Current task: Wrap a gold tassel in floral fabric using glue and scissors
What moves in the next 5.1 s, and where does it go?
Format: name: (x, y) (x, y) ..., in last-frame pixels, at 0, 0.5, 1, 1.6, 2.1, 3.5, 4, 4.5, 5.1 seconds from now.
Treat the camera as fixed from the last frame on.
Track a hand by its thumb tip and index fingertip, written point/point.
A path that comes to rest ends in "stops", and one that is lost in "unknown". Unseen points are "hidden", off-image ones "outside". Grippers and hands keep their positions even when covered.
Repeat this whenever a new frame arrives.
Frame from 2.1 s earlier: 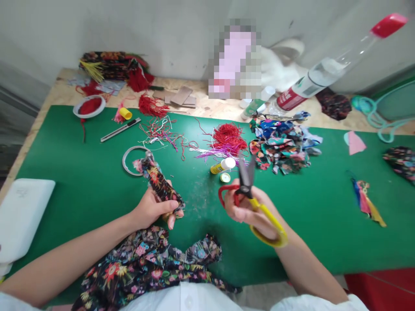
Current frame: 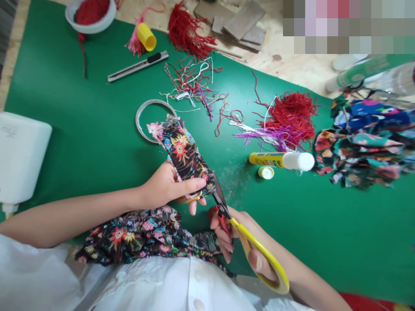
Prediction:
floral fabric piece with gold tassel: (185, 156) (185, 154) (186, 153) (187, 154) (187, 156) (191, 159) (191, 159) (189, 161) (192, 165)
left hand: (213, 189)/(199, 200) (214, 186)/(196, 196) (212, 187)/(192, 203) (215, 190)/(195, 196) (207, 172)/(188, 192) (205, 183)/(195, 196) (206, 182)/(197, 195) (213, 183)/(190, 194) (213, 190)/(186, 203)

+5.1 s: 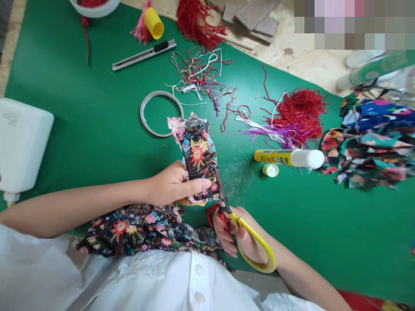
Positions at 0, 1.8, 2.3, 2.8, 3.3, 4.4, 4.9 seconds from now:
floral fabric piece with gold tassel: (198, 160) hidden (200, 166) (200, 166) (200, 167) (195, 173) (194, 174)

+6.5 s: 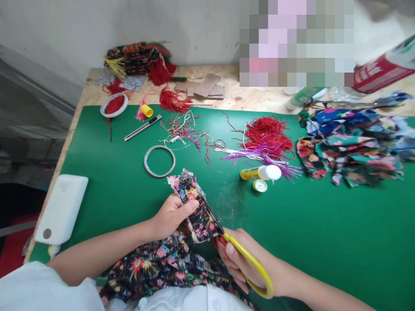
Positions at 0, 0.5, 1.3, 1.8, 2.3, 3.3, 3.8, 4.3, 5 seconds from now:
floral fabric piece with gold tassel: (196, 208) (197, 210) (198, 212) (198, 215) (201, 218) (203, 220) (204, 223) (205, 223) (206, 228)
left hand: (200, 199)/(190, 218) (202, 202)/(191, 220) (206, 207)/(197, 222) (189, 194)/(190, 216) (198, 199)/(195, 224) (203, 202)/(196, 230) (206, 204)/(198, 231) (206, 204)/(197, 233) (208, 215)/(200, 233)
right hand: (223, 246)/(226, 259) (224, 244)/(227, 258) (221, 247)/(227, 258) (223, 246)/(228, 259) (223, 243)/(225, 258) (225, 244)/(223, 255) (224, 242)/(223, 254) (223, 243)/(221, 253) (222, 240)/(218, 250)

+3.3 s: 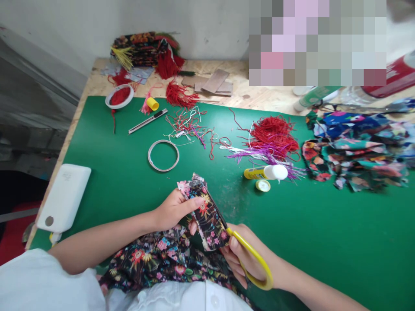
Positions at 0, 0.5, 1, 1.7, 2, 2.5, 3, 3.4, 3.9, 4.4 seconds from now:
yellow and red handled scissors: (230, 232) (230, 232) (230, 232) (230, 231) (232, 225) (239, 226) (254, 225) (249, 233) (238, 227) (235, 238)
floral fabric piece with gold tassel: (206, 216) (208, 218) (208, 219) (209, 224) (206, 220) (201, 204) (202, 203) (203, 206) (189, 203) (188, 206)
left hand: (207, 198)/(198, 225) (211, 200)/(200, 227) (210, 200)/(199, 228) (212, 211)/(202, 228) (209, 205)/(201, 224) (206, 201)/(203, 202) (212, 209)/(208, 201) (208, 205)/(212, 205) (197, 188)/(202, 195) (201, 192)/(201, 199)
right hand: (227, 240)/(224, 251) (226, 238)/(223, 250) (225, 239)/(222, 249) (225, 236)/(219, 246) (228, 224)/(226, 242) (224, 232)/(226, 239) (227, 227)/(228, 223) (219, 234)/(230, 238) (242, 250)/(230, 239) (240, 268)/(232, 250)

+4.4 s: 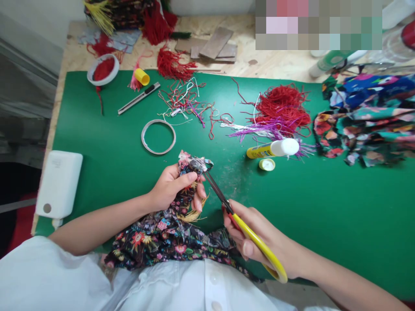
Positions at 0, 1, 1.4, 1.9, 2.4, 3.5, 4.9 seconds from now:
yellow and red handled scissors: (236, 219) (243, 216) (244, 216) (246, 214) (245, 214) (241, 215) (243, 220)
floral fabric piece with gold tassel: (187, 188) (190, 191) (190, 192) (190, 192) (191, 192) (193, 193) (193, 201)
left hand: (200, 173)/(201, 181) (210, 189)/(205, 196) (212, 190)/(205, 199) (213, 190)/(205, 202) (215, 191)/(208, 207) (213, 199)/(207, 207) (209, 197)/(210, 215)
right hand: (242, 248)/(233, 229) (252, 238)/(245, 234) (250, 234)/(250, 234) (253, 231)/(252, 233) (247, 231)/(254, 232) (235, 225)/(251, 230) (234, 230)/(242, 235)

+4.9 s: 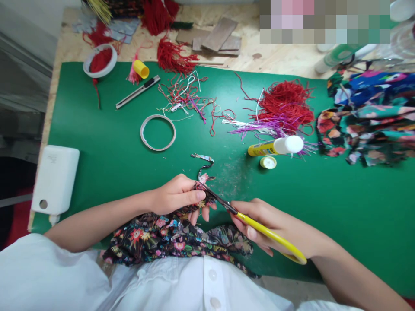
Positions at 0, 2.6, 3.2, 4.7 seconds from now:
yellow and red handled scissors: (243, 218) (291, 213) (253, 221) (245, 222)
floral fabric piece with gold tassel: (193, 199) (231, 198) (205, 189) (188, 163)
left hand: (209, 195)/(210, 212) (210, 184)/(200, 186) (216, 211)/(213, 213) (200, 183)/(199, 188)
right hand: (235, 228)/(241, 233) (253, 207)/(249, 206) (221, 219)/(231, 218) (222, 239)/(244, 226)

